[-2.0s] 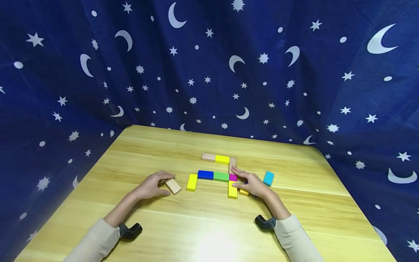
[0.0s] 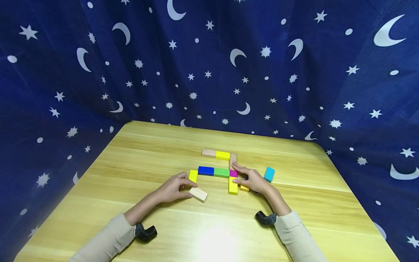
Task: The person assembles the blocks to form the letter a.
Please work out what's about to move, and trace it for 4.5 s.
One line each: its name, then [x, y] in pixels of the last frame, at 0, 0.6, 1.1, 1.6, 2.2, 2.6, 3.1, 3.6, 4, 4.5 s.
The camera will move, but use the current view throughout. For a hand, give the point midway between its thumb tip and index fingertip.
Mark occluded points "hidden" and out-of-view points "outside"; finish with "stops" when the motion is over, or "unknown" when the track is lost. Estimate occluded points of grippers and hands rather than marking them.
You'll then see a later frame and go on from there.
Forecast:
left hand: [199, 194] [199, 183] stops

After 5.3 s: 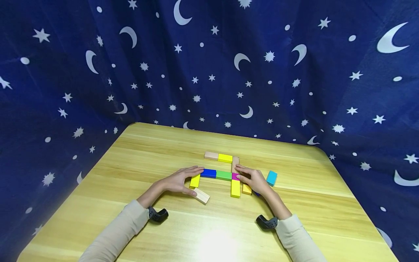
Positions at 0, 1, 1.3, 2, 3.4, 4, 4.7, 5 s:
dark blue rectangular block: [257, 188] [257, 188] [257, 188] [256, 187] [229, 199] [219, 203] stops
right hand: [241, 173] [243, 172] [248, 171] [263, 189] [237, 203] [226, 206] stops

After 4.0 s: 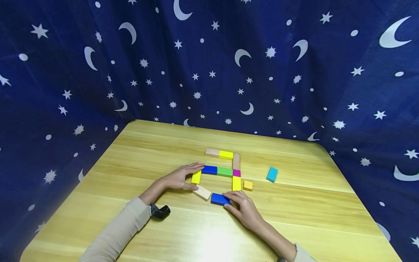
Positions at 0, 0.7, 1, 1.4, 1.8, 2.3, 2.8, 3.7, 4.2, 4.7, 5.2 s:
small orange square block: [248, 186] [248, 186] [248, 186] [248, 186] [248, 185] [251, 188] [240, 199] [234, 200] stops
right hand: [228, 202] [227, 202] [227, 202] [234, 195] [249, 186] [256, 191] [245, 203] [242, 206] [242, 204] stops

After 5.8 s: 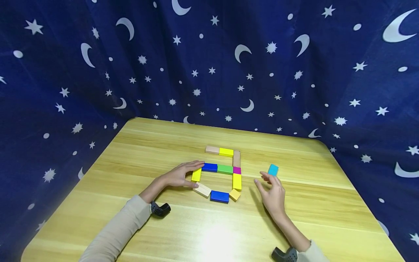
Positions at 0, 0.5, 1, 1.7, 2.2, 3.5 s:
turquoise rectangular block: [273, 171] [273, 171] [264, 172] [259, 182] [259, 183] [251, 194]
right hand: [263, 179] [279, 169] [269, 171] [264, 182] [266, 185] [257, 197]

